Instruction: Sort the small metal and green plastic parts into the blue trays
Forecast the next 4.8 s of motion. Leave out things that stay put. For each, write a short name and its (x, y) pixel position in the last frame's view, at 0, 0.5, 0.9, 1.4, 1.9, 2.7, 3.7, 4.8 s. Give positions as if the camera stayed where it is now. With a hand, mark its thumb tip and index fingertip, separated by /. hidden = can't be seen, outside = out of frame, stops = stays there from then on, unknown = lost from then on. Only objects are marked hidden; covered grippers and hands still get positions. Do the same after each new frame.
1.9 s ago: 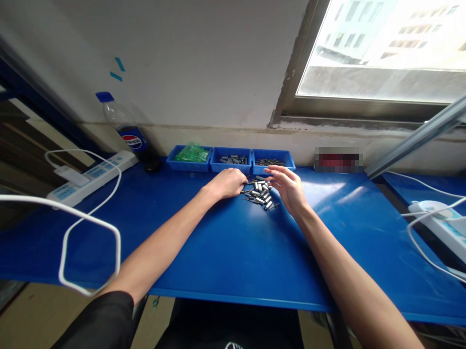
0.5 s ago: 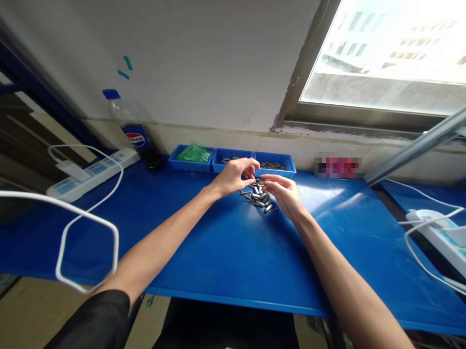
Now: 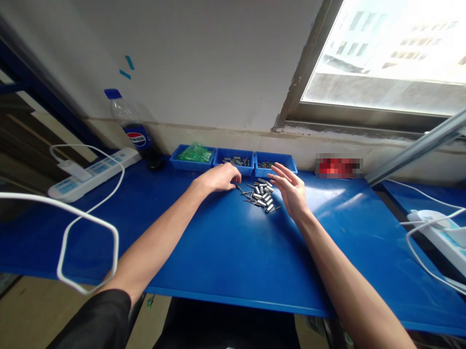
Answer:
left hand: (235, 186)/(240, 184) (237, 184)/(238, 186) (245, 182)/(249, 181) (243, 183)/(245, 186) (245, 187)/(244, 189) (260, 183)/(256, 179) (248, 187)/(250, 188) (255, 186)/(255, 179)
right hand: (275, 177)/(275, 165) (274, 177)/(271, 169) (273, 177)/(270, 173) (273, 178)/(269, 174) (273, 178)/(270, 174) (265, 183)/(263, 179) (275, 176)/(273, 172) (269, 180)/(266, 174)

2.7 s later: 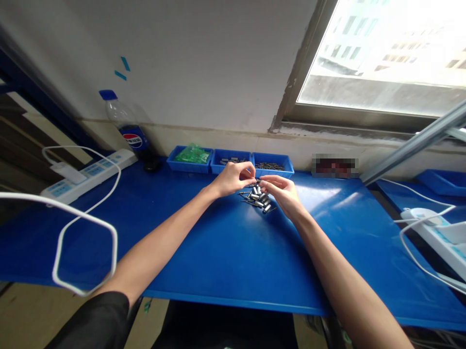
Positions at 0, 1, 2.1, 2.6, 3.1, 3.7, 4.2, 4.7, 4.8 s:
left hand: (257, 183)/(254, 179) (245, 188)/(247, 189) (252, 187)/(252, 180) (256, 179)/(253, 174) (257, 185)/(257, 175) (240, 192)/(242, 191) (243, 183)/(244, 185) (254, 181)/(250, 184) (254, 182)/(250, 184)
right hand: (262, 183)/(260, 179) (272, 177)/(270, 173) (267, 181)/(263, 175) (262, 183)/(259, 180) (261, 185)/(259, 182) (271, 177)/(271, 169) (268, 179)/(266, 175) (262, 183)/(260, 179) (262, 183)/(260, 181)

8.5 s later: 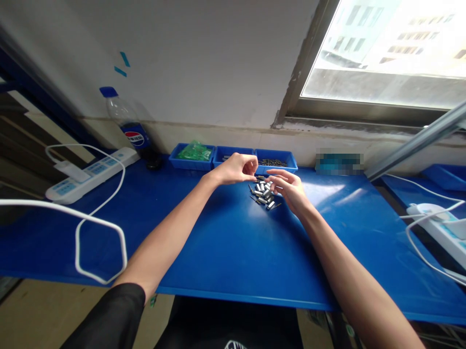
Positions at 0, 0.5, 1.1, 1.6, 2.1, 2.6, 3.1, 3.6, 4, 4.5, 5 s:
left hand: (258, 182)/(255, 175) (259, 186)/(254, 180) (253, 200)/(256, 202) (256, 181)/(255, 180) (259, 183)/(257, 177) (255, 190)/(256, 189) (256, 196)/(257, 200) (258, 184)/(260, 182) (257, 182)/(259, 176) (257, 186)/(255, 186) (279, 206)/(275, 205)
right hand: (270, 177)/(267, 172) (270, 176)/(267, 176) (276, 175)/(273, 168) (274, 176)/(271, 169) (266, 181)/(262, 177) (277, 173)/(273, 166) (277, 174)/(273, 170) (275, 175)/(272, 172) (268, 180)/(265, 177) (276, 174)/(276, 162) (285, 170)/(281, 164)

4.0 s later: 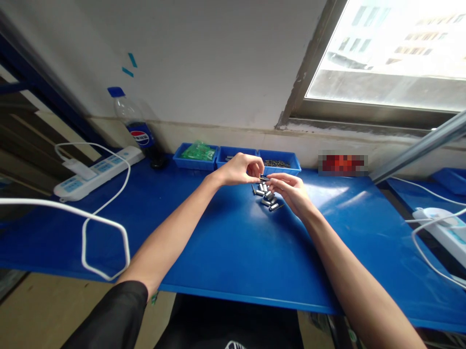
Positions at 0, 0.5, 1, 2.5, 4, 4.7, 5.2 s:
left hand: (260, 182)/(262, 176) (260, 186)/(258, 186) (282, 207)/(278, 206) (252, 184)/(256, 185) (259, 179)/(258, 179) (254, 184)/(259, 185) (253, 180)/(258, 178)
right hand: (271, 180)/(268, 177) (279, 174)/(279, 163) (288, 171)/(285, 165) (277, 177)/(278, 165) (274, 178)/(272, 173) (278, 176)/(277, 168) (277, 177)/(275, 171)

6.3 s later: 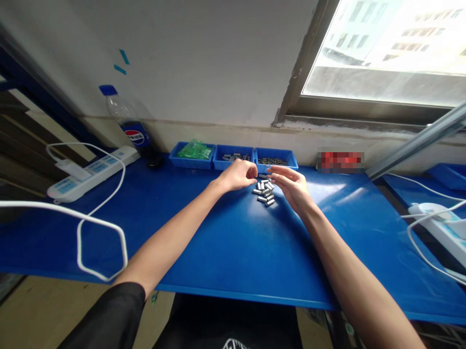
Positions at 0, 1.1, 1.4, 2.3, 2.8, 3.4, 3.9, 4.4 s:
small silver metal cylinder: hidden hidden hidden (258, 191) (257, 174) (245, 157) hidden hidden
left hand: (256, 182)/(257, 179) (263, 179)/(263, 172) (260, 180)/(261, 176) (255, 193)/(255, 192) (257, 175)/(257, 172) (244, 158)/(246, 156) (255, 169)/(259, 169) (253, 181)/(265, 179)
right hand: (272, 176)/(272, 167) (270, 178)/(266, 172) (272, 175)/(269, 174) (276, 173)/(273, 168) (267, 179)/(263, 178) (273, 176)/(271, 176) (270, 186)/(270, 182) (271, 186)/(273, 178)

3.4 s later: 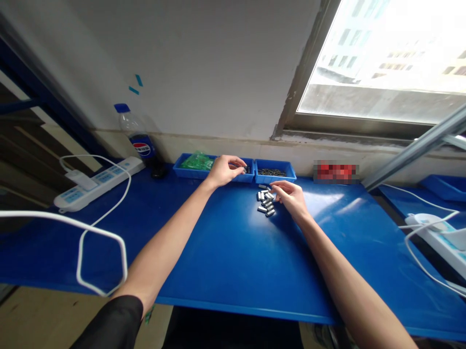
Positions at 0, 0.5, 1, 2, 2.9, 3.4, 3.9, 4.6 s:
small silver metal cylinder: hidden hidden hidden (250, 191) (247, 185) (247, 179) hidden hidden
small silver metal cylinder: hidden hidden (270, 193) (255, 179) hidden hidden hidden hidden
left hand: (245, 170)/(246, 167) (255, 180)/(259, 180) (254, 192)/(265, 190) (246, 195)/(249, 189) (246, 186)/(245, 185) (241, 181)/(242, 181) (245, 187)/(247, 190) (246, 188)/(247, 192)
right hand: (273, 187)/(270, 186) (270, 196)/(270, 192) (271, 197)/(273, 189) (256, 182)/(256, 177) (250, 188)/(247, 184) (250, 178)/(249, 168) (271, 191)/(260, 188) (261, 188)/(261, 187)

